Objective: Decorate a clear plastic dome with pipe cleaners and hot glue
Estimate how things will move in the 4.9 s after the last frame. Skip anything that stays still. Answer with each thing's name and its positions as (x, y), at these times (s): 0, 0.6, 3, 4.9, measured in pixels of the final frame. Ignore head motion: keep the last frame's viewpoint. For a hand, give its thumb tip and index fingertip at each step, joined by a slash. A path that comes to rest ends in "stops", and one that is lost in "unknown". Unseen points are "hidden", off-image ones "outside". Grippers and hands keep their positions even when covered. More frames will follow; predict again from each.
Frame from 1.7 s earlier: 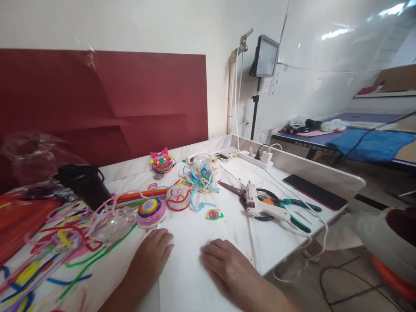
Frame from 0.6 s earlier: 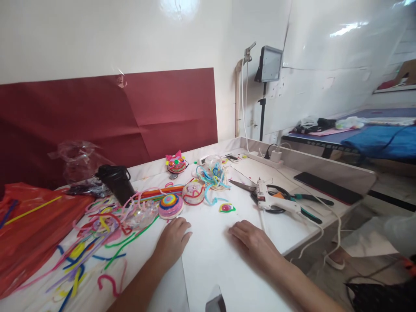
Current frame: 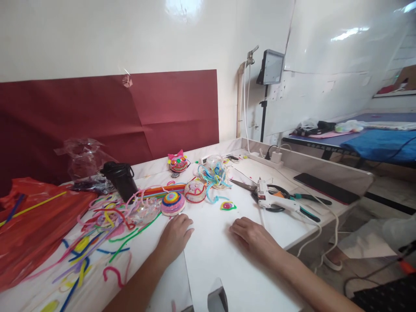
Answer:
short red pipe cleaner: (114, 270) (114, 270) (128, 270) (157, 226)
left hand: (191, 228)/(194, 227) (190, 227)/(194, 227) (96, 251)/(102, 245) (106, 233)/(103, 233)
right hand: (236, 231)/(236, 242) (238, 232)/(235, 241) (144, 263)/(137, 265) (207, 284)/(208, 286)

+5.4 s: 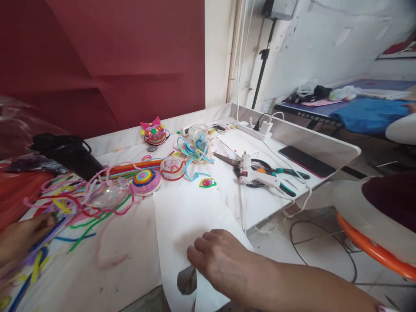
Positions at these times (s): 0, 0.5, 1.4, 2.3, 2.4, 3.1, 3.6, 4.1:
small orange disc: hidden (106, 213) (180, 204) (173, 200) stops
small orange disc: hidden hidden (194, 199) (196, 191) (195, 192) (192, 199) (193, 188) (191, 190)
right hand: (203, 268)/(201, 270) (190, 233)/(184, 230) (190, 197)/(194, 201) (199, 190)/(197, 194) (199, 191)/(197, 195) (195, 197)/(193, 201) (192, 190)/(193, 191) (193, 190)/(193, 192)

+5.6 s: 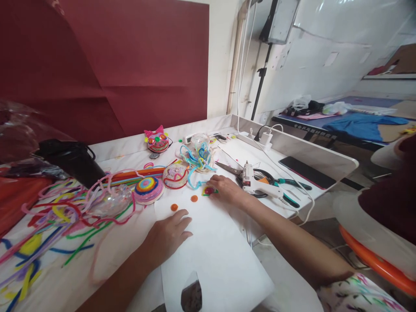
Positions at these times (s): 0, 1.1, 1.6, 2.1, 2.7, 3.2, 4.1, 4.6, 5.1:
right hand: (212, 195)/(207, 188) (216, 196)/(211, 185) (211, 196)/(207, 190) (214, 193)/(209, 187) (216, 194)/(210, 190) (212, 216)/(207, 216) (205, 227)/(212, 227) unknown

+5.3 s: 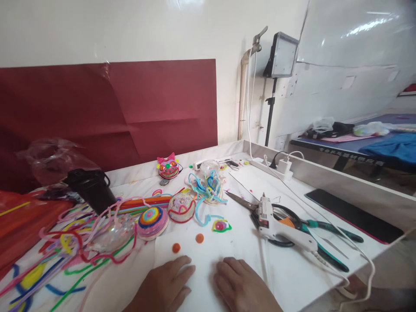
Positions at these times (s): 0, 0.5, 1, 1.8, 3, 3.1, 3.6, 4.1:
left hand: (183, 282)/(193, 270) (185, 281)/(195, 270) (183, 280)/(194, 268) (187, 285)/(195, 269) (186, 290)/(195, 272) (186, 289)/(195, 272) (182, 282)/(193, 275) (170, 267)/(181, 265)
right hand: (212, 282)/(216, 282) (251, 266)/(240, 262) (253, 260)/(242, 262) (259, 259)/(248, 259) (259, 261)/(239, 260) (258, 261)/(239, 261) (248, 263)/(234, 269) (228, 260)/(218, 266)

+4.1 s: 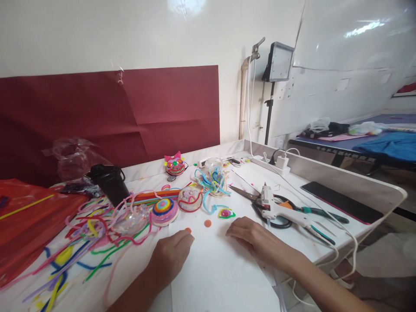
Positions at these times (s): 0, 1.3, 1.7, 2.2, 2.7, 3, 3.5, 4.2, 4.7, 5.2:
left hand: (186, 240)/(194, 240) (177, 226)/(182, 224) (177, 225)/(182, 223) (177, 226)/(183, 225) (178, 227)/(184, 225) (179, 226)/(184, 224) (178, 225)/(183, 224) (179, 226)/(184, 225) (180, 226)/(184, 224) (182, 228)/(186, 226)
right hand: (234, 235)/(225, 241) (220, 227)/(219, 234) (221, 219)/(218, 226) (219, 206)/(219, 213) (220, 210)/(219, 217) (221, 210)/(218, 217) (222, 210)/(219, 216) (221, 212)/(220, 217) (221, 212)/(220, 217) (221, 216)/(213, 219)

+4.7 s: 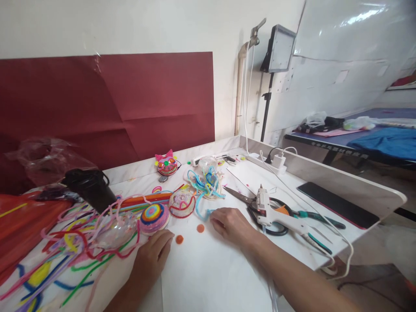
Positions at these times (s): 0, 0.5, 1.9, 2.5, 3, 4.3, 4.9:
left hand: (169, 240)/(175, 237) (172, 241)/(177, 237) (175, 245)/(182, 241) (176, 245)/(182, 239) (177, 243)/(181, 239) (173, 245)/(178, 243) (171, 245)/(177, 242)
right hand: (215, 221)/(213, 226) (215, 225)/(206, 228) (208, 233)/(200, 231) (210, 233)/(200, 232) (207, 231)/(201, 233) (209, 229)/(204, 235) (211, 230)/(205, 235)

